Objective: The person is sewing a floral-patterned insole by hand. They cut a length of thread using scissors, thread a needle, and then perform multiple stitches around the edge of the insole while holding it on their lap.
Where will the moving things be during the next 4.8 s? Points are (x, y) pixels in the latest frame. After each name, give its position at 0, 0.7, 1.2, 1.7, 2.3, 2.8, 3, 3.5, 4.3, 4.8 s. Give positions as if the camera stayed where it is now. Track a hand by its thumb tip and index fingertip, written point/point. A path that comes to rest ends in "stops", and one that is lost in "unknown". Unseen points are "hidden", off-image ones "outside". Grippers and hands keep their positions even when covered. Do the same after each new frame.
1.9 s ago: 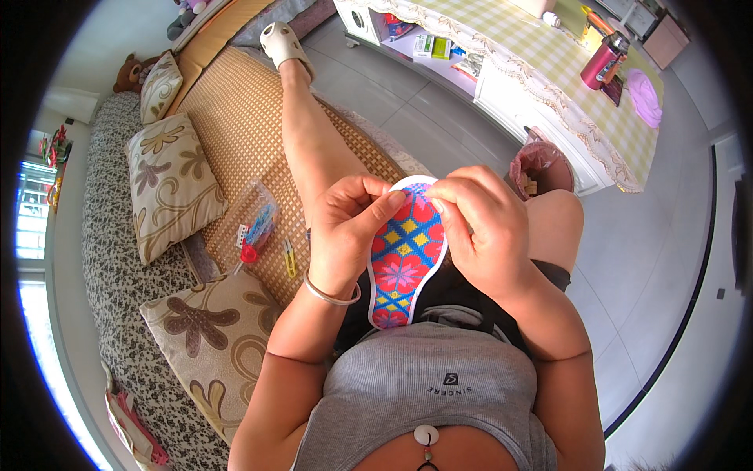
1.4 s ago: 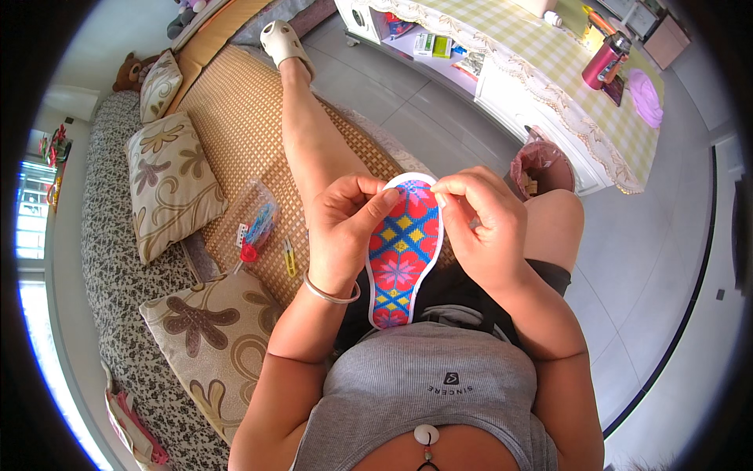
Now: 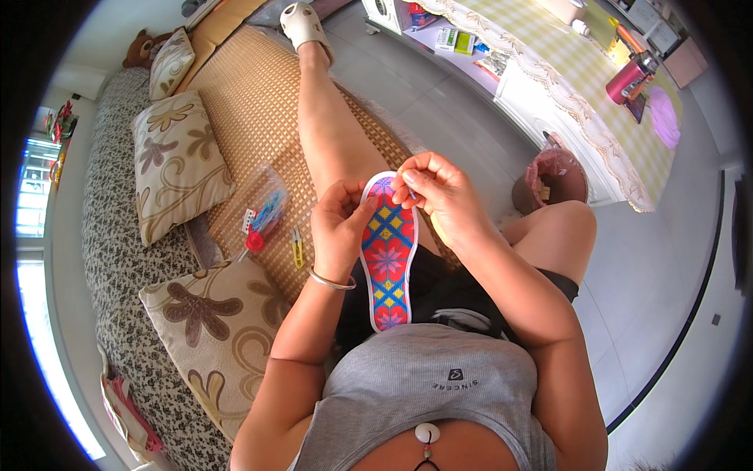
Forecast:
sewing needle with thread: (411, 192) (380, 193) (363, 194) (366, 194) (373, 191) stops
left hand: (373, 196)/(371, 188) (361, 201)/(365, 192) (353, 196)/(353, 196) (363, 200)/(363, 198) (370, 202)/(369, 198) stops
right hand: (408, 172)/(402, 174) (370, 193)/(366, 195) (376, 191)/(372, 181) (372, 188)/(367, 188) (377, 181)/(372, 186) (379, 184)/(372, 187) (380, 181)/(374, 185) (379, 185)/(374, 188) (376, 191)/(375, 189) (377, 192)/(377, 190)

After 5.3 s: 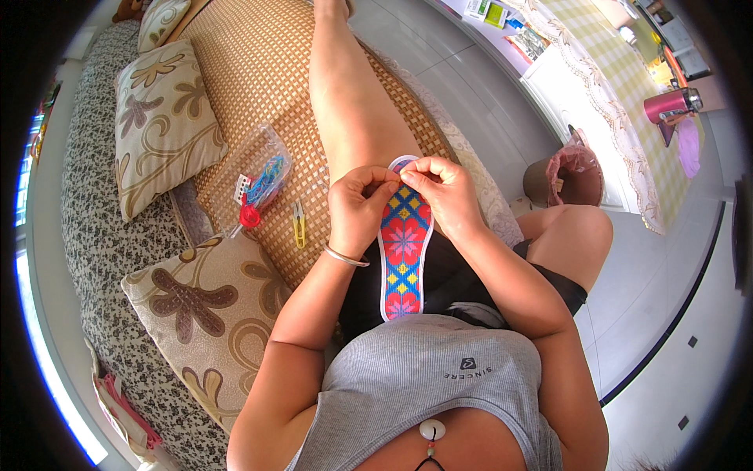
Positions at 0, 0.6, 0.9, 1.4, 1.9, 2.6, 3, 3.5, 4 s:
floral-patterned insole: (404, 239) (404, 239) (404, 239) (404, 239) (404, 239) (404, 239) (405, 239) (406, 239) (482, 257)
sewing needle with thread: (400, 178) (403, 177) (403, 178) (403, 177) (402, 178) (403, 179) (428, 177) (474, 173) (544, 171)
left hand: (394, 184)/(394, 180) (394, 185)/(395, 179) (395, 185)/(396, 180) (395, 185)/(396, 179) (396, 187)/(396, 181) (396, 185)/(397, 182) (395, 186)/(395, 184) (396, 184)/(388, 164) (491, 194)/(491, 180)
right hand: (406, 175)/(405, 172) (410, 175)/(410, 173) (412, 175)/(410, 170) (412, 175)/(410, 171) (410, 177)/(408, 172) (408, 178)/(407, 168) (419, 174)/(422, 164) (422, 166)/(420, 164) (551, 182)/(556, 167)

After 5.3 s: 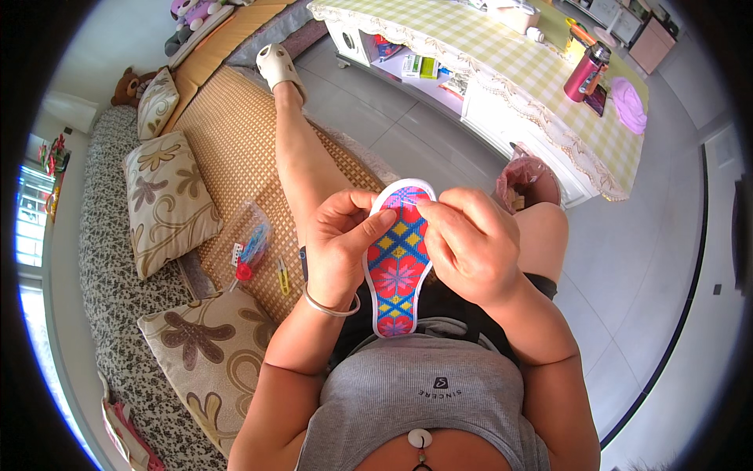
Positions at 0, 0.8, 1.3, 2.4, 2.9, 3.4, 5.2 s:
floral-patterned insole: (398, 259) (400, 260) (399, 264) (402, 269) (388, 272) (354, 278) (386, 275)
sewing needle with thread: (415, 205) (415, 209) hidden hidden (390, 226) hidden hidden
left hand: (388, 214)/(386, 204) (393, 218)/(388, 207) (398, 225)/(393, 224) (397, 229)/(397, 213) (370, 228)/(382, 217) (370, 207)/(378, 217) (389, 223)/(390, 216)
right hand: (432, 223)/(430, 205) (437, 226)/(430, 213) (417, 228)/(418, 214) (451, 188)/(444, 193) (419, 215)/(411, 207) (388, 243)/(380, 233) (423, 220)/(417, 211)

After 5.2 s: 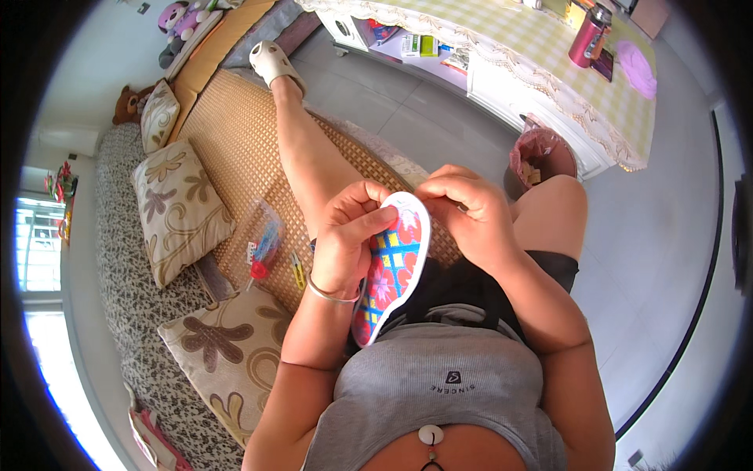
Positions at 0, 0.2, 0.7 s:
left hand: (388, 211)/(390, 204) (403, 214)/(401, 208) (405, 214)/(402, 208)

